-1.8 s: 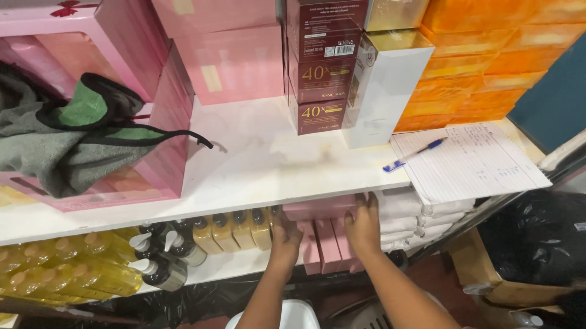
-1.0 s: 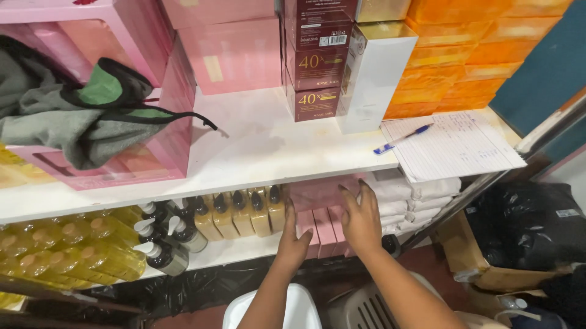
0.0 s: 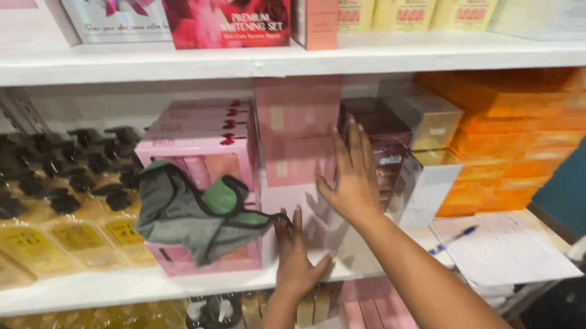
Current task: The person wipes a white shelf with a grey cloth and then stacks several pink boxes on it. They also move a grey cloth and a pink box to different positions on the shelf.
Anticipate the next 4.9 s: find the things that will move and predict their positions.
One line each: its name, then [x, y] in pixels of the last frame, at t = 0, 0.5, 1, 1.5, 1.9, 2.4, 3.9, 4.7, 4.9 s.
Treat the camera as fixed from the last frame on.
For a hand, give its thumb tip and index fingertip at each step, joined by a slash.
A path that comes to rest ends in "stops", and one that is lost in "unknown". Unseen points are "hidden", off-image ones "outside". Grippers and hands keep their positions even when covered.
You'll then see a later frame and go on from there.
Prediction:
flat pink box: [298, 108] [296, 106] [295, 101] [298, 104] [307, 126] [324, 156] outside [379, 312] [380, 308]
left hand: [332, 256]/[294, 208] [325, 244]/[276, 199] [320, 235]/[273, 197] [318, 233]/[271, 196] [320, 235]/[271, 196] [323, 245]/[278, 200] outside outside/[342, 318] outside/[344, 317]
right hand: [319, 178]/[335, 129] [277, 140]/[290, 84] [279, 131]/[289, 75] [283, 120]/[294, 71] [289, 130]/[302, 92] [302, 165]/[321, 128] outside/[385, 320] outside/[403, 299] outside/[404, 297]

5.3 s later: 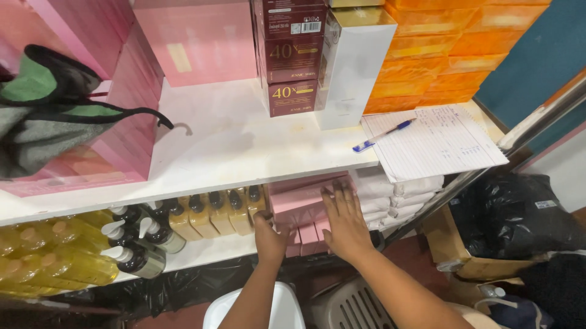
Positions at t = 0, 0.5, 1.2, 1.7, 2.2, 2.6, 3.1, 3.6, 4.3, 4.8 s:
flat pink box: [311, 203] [295, 201] stops
flat pink box: [199, 42] [199, 42] [199, 42] [199, 42] [200, 38] [210, 65] [205, 105] [225, 130] [279, 184] [314, 231]
left hand: [290, 225]/[267, 213] [274, 234]/[265, 224] [221, 171]/[180, 104] [209, 152]/[161, 122] [208, 155]/[155, 117] [208, 155]/[156, 119] [211, 152]/[160, 117] [220, 161]/[163, 123] [268, 202]/[223, 148] [290, 253]/[275, 221]
right hand: [327, 232]/[325, 189] [307, 231]/[299, 207] [190, 117]/[182, 44] [179, 83]/[179, 9] [187, 57]/outside [192, 67]/outside [196, 108]/[199, 75] [204, 128]/[233, 94] [278, 204]/[301, 157] [332, 249]/[329, 213]

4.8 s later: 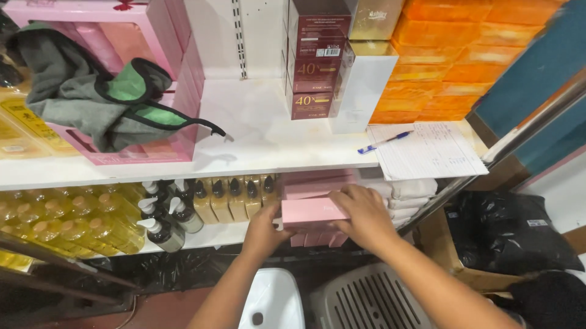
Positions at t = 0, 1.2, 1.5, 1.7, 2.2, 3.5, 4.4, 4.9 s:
grey and green cloth: [96, 96] [96, 96] [96, 96] [96, 96] [102, 101] [249, 128] [236, 110] [277, 153]
flat pink box: [318, 216] [321, 209] [314, 202] stops
left hand: [298, 229]/[287, 203] [290, 237]/[273, 207] [250, 235]/[240, 198] [178, 204]/[153, 165] [77, 134]/[16, 66] [197, 153]/[191, 122] [222, 150]/[209, 113] [227, 144]/[205, 107]
right hand: [332, 225]/[331, 197] [315, 235]/[318, 196] [298, 234]/[298, 191] [277, 223]/[273, 173] [142, 157]/[130, 96] [226, 139]/[245, 96] [213, 113]/[213, 90] [261, 156]/[254, 130]

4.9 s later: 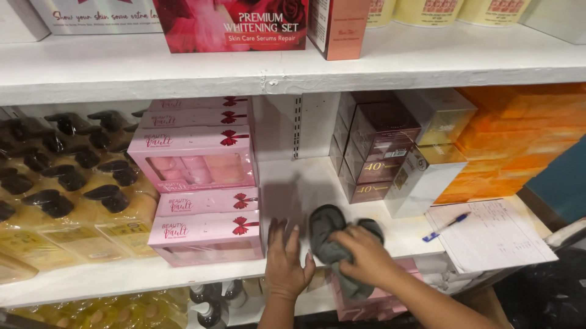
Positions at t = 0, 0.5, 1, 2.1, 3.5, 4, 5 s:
grey and green cloth: [341, 242] [290, 196] [303, 211] [316, 224] [321, 235] [278, 177] [317, 263]
left hand: [308, 252]/[294, 226] [304, 249]/[294, 223] [301, 251]/[297, 223] [292, 242]/[290, 208] [295, 243]/[288, 214] [287, 242]/[283, 212] [295, 312]/[291, 279]
right hand: [341, 263]/[332, 235] [280, 221]/[269, 197] [301, 229]/[295, 203] [299, 241]/[299, 219] [302, 246]/[301, 221] [258, 186]/[257, 170] [301, 289]/[301, 263]

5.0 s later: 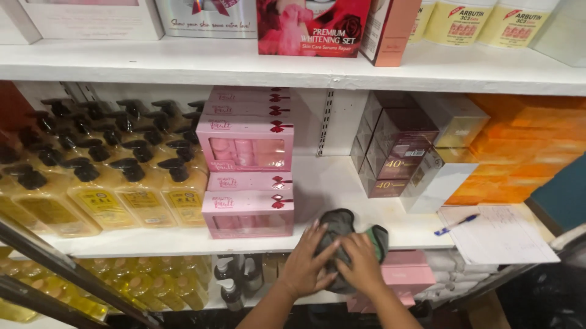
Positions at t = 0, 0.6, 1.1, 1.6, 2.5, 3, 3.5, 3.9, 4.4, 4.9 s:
grey and green cloth: [348, 245] [322, 218] [316, 183] [313, 186] [431, 323] [436, 313] [427, 310] outside [429, 327] [424, 317]
flat pink box: [403, 278] [403, 278] [403, 278] [403, 278] [403, 278] [403, 278] [399, 284] [417, 303] [410, 287] [358, 271]
left hand: [337, 274]/[337, 243] [265, 249]/[234, 226] [261, 234]/[256, 214] [260, 236]/[256, 215] [359, 308]/[367, 288] [387, 310]/[385, 270] [386, 303]/[389, 286] [405, 308]/[403, 283] [375, 286]/[370, 274] [328, 280]/[321, 260]
right hand: [338, 261]/[339, 239] [305, 218]/[312, 193] [299, 188]/[298, 166] [296, 191]/[294, 177] [448, 319]/[462, 310] [445, 310]/[456, 300] [434, 303]/[441, 292] [491, 326]/[502, 321] [386, 328]/[402, 300] [390, 305]/[414, 281]

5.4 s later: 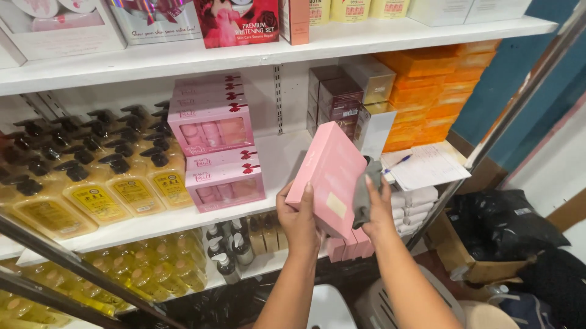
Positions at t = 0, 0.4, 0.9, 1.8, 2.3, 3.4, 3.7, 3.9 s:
grey and green cloth: [368, 190] [336, 167] [324, 155] [343, 156] [343, 156] [329, 181] [300, 172] [302, 168]
flat pink box: [330, 181] [315, 157] [307, 137] [319, 140] [319, 140] [289, 167] [294, 198] [285, 203]
left hand: [307, 188]/[297, 182] [322, 171]/[302, 165] [321, 153]/[305, 145] [395, 175]/[395, 161] [393, 172]/[392, 155] [295, 189]/[285, 178] [288, 201]/[283, 183] [277, 217]/[275, 196]
right hand: [367, 179]/[376, 172] [331, 169]/[343, 151] [321, 167]/[319, 155] [406, 173]/[397, 156] [400, 169]/[393, 151] [338, 181]/[343, 163] [289, 196]/[288, 159] [292, 169]/[304, 135]

